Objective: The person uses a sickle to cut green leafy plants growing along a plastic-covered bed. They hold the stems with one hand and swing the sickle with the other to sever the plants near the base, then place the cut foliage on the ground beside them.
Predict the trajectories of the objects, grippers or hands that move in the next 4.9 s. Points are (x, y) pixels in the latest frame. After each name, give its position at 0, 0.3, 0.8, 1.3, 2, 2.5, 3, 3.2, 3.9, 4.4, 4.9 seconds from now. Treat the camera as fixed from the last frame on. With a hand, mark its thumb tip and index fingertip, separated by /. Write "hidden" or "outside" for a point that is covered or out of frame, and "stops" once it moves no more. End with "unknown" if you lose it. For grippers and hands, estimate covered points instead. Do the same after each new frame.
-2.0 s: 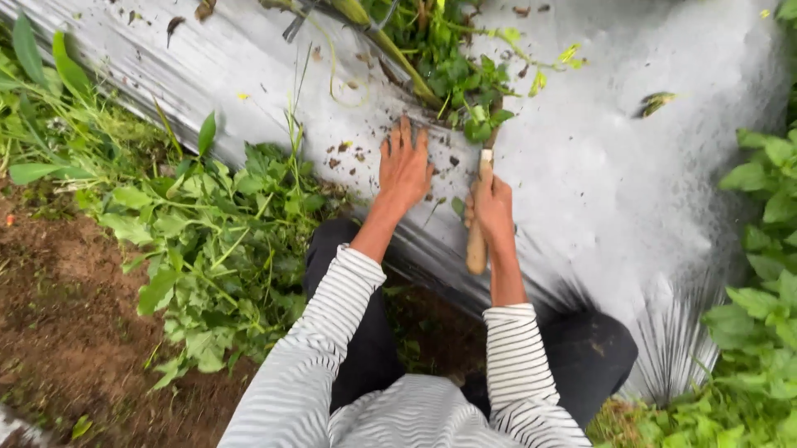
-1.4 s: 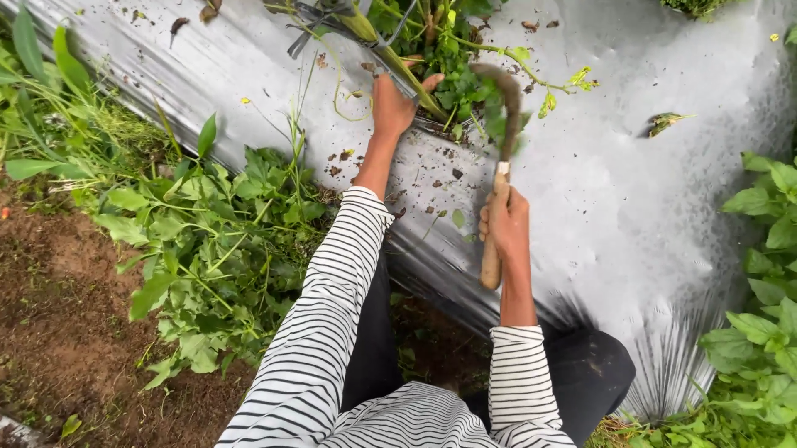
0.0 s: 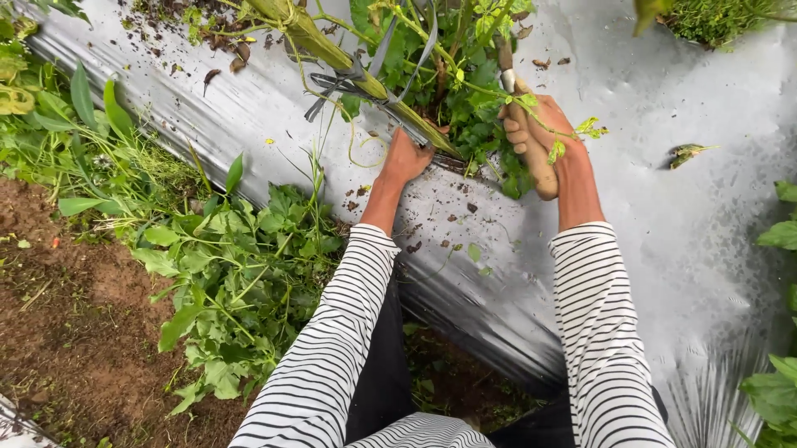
sickle with wooden handle: (507, 75) (533, 91) (566, 104) (582, 130) (541, 118) (558, 169) (560, 228) (613, 244) (680, 325) (562, 243) (531, 246)
long leafy weed stem: hidden hidden hidden hidden hidden (594, 202) (580, 286) (585, 270) (512, 275) (439, 311) (392, 262)
left hand: (445, 134)/(426, 154) (442, 133)/(437, 132) (435, 131)/(447, 118) (439, 127)/(447, 125) (426, 142)/(442, 122) (429, 132)/(443, 112) (505, 189)/(517, 161) (536, 179)/(533, 157) (477, 183)/(476, 184) (449, 264)/(443, 238) (419, 250)/(413, 210)
right hand: (521, 87)/(502, 115) (539, 118)/(527, 131) (556, 148)/(570, 146) (562, 151)/(572, 171) (557, 146)/(567, 148) (559, 200)/(589, 209) (534, 246)/(539, 266) (577, 262)/(574, 277) (633, 337)/(625, 364) (544, 259)/(539, 278) (492, 265)/(506, 280)

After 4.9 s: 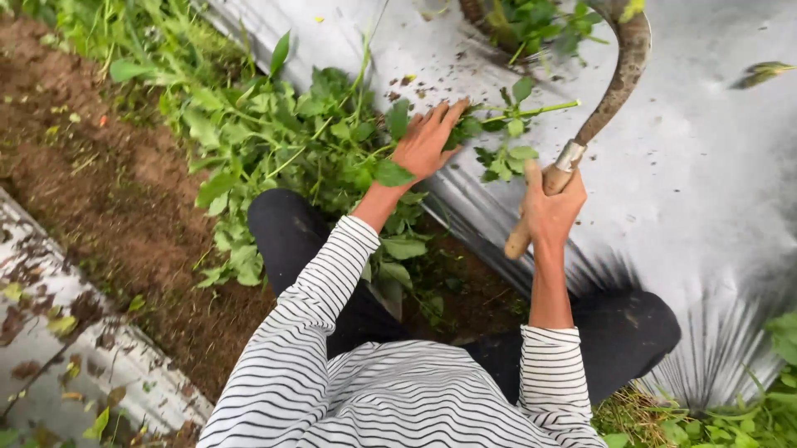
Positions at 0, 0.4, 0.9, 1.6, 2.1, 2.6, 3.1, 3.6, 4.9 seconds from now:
sickle with wooden handle: (579, 143) (559, 164) (486, 199) (418, 189) (383, 210) (394, 216) (402, 221) (474, 201) (573, 148)
long leafy weed stem: (430, 156) (376, 179) (376, 172) (365, 204) (323, 211) (294, 209) (293, 197) (328, 173) hidden
left hand: (458, 148)/(461, 100) (403, 192)/(351, 154) (363, 192)/(362, 180) (386, 229)/(351, 221) (311, 239)/(306, 234) (286, 233)/(296, 243) (293, 221)/(272, 217) (351, 215)/(342, 201) outside
right hand: (533, 163)/(545, 179) (512, 175)/(517, 186) (452, 220)/(463, 227) (410, 210)/(428, 216) (381, 242)/(396, 247) (373, 257)/(383, 264) (403, 244)/(413, 253) (452, 227)/(457, 241) (537, 159)/(538, 166)

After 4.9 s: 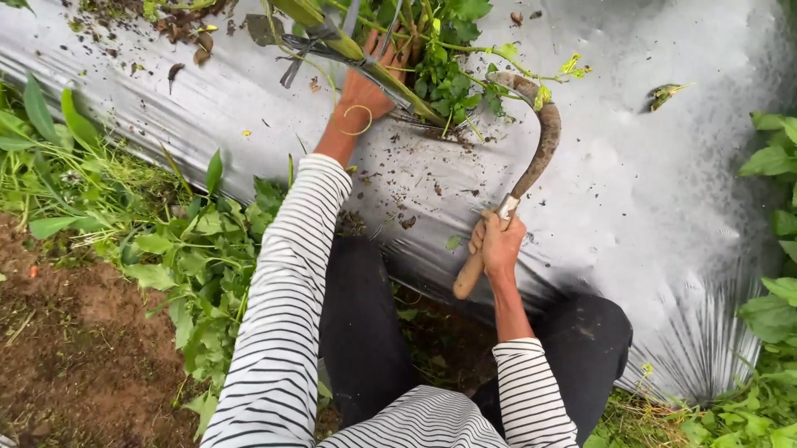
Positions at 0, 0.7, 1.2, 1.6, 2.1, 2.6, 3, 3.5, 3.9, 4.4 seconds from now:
sickle with wooden handle: (514, 195) (514, 197) (515, 194) (518, 193) (511, 194) (513, 194) (524, 199) (532, 165) (479, 142) (469, 128)
small leafy weed sprig: hidden (325, 103) (319, 126) (323, 172) (343, 155) (343, 155) (343, 155) hidden hidden hidden
handful of dark green weeds: hidden hidden hidden hidden (443, 77) (428, 79) (402, 73) (309, 82) (328, 136) (321, 128)
left hand: (405, 69)/(407, 45) (409, 83)/(395, 94) (402, 120)/(392, 131) (416, 151)/(408, 151) (433, 80)/(424, 85) (427, 80)/(427, 85) (403, 92)/(394, 76) (377, 89)/(376, 91) (398, 106)/(394, 119) (380, 100)/(387, 98)
right hand: (484, 212)/(487, 219) (485, 213)/(488, 221) (486, 206)/(486, 215) (487, 207)/(487, 213) (485, 211)/(483, 216) (489, 214)/(488, 218) (513, 215)/(497, 211) (517, 179)/(506, 193) (473, 156)/(478, 180) (461, 144)/(469, 169)

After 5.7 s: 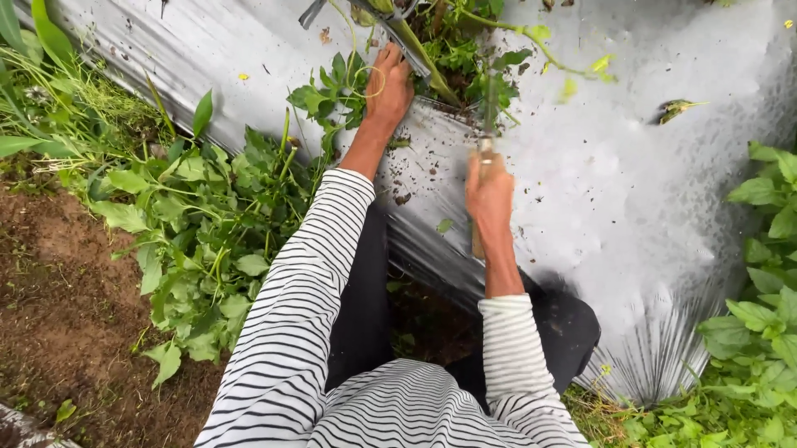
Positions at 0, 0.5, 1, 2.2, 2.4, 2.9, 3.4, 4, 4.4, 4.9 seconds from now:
sickle with wooden handle: (487, 139) (510, 133) (491, 128) (487, 134) (490, 134) (507, 176) (481, 132) (467, 137) (474, 141) (501, 153)
handful of dark green weeds: (334, 93) (331, 92) (329, 89) (327, 82) (333, 84) (336, 100) (341, 99) (342, 106) (347, 127) (342, 128)
left hand: (396, 73)/(399, 65) (402, 77)/(405, 71) (407, 75)/(409, 68) (395, 77)/(395, 82) (403, 75)/(400, 88) (413, 78)/(398, 92) (423, 89)/(409, 109) (414, 100)/(402, 109) (415, 105)/(407, 119) (406, 106)/(410, 107)
right hand: (481, 151)/(483, 165) (496, 139)/(496, 172) (478, 149)/(475, 172) (473, 150)/(475, 171) (474, 143)/(479, 172) (493, 180)/(495, 210) (475, 142)/(471, 175) (462, 146)/(447, 178) (466, 147)/(453, 180) (492, 165)/(471, 195)

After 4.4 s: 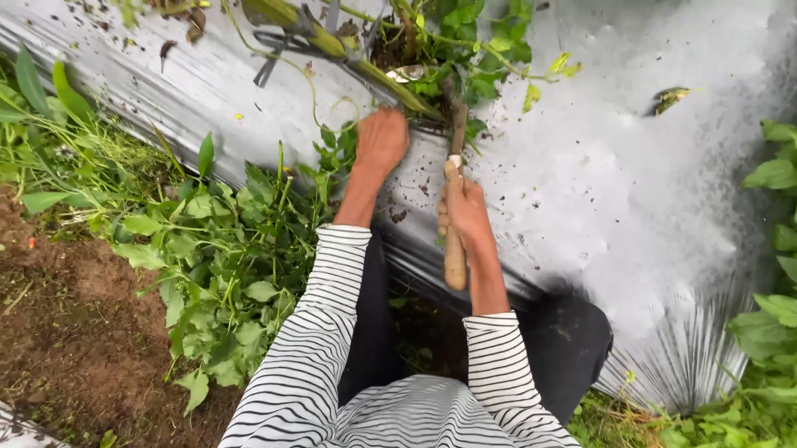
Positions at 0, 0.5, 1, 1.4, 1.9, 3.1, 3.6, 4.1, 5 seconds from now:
sickle with wooden handle: (455, 153) (483, 162) (532, 163) (557, 174) (566, 178) (474, 196) (534, 188) (582, 198) (515, 145)
handful of dark green weeds: (334, 152) (325, 154) (342, 171) stops
bunch of leafy weed stems: hidden hidden hidden hidden hidden hidden (497, 41) (515, 74) (547, 132)
left hand: (401, 122)/(395, 136) (389, 125)/(393, 125) (448, 135)/(449, 122) (440, 67)/(434, 49) (472, 129)/(462, 112) (457, 114)/(461, 108) (477, 77)/(483, 46) unknown
right hand: (447, 160)/(439, 193) (475, 174)/(459, 206) (524, 172)/(503, 204) (546, 181)/(526, 213) (556, 184)/(531, 216) (477, 182)/(470, 227) (531, 188)/(504, 218) (573, 202)/(539, 225) (512, 157)/(506, 195)

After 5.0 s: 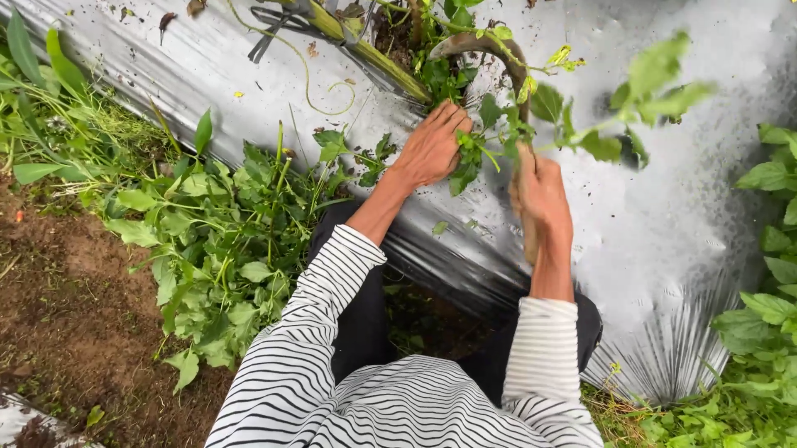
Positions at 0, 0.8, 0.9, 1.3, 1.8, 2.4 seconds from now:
sickle with wooden handle: (523, 134) (486, 163) (486, 177) (526, 149) (523, 143) (493, 137)
handful of dark green weeds: (346, 152) (346, 152) (346, 152) (346, 152) (312, 122) hidden
bunch of leafy weed stems: (554, 124) (527, 166) (526, 179) (482, 159) (481, 117) (476, 110)
left hand: (464, 144)/(462, 135) (470, 171)/(467, 160) (471, 174)/(470, 165) (413, 200)/(404, 191) (370, 125)/(401, 100) (401, 77)/(452, 63)
right hand: (519, 146)/(512, 185) (479, 197)/(469, 217) (484, 196)/(472, 214) (517, 159)/(496, 190) (517, 147)/(498, 184) (487, 139)/(481, 180)

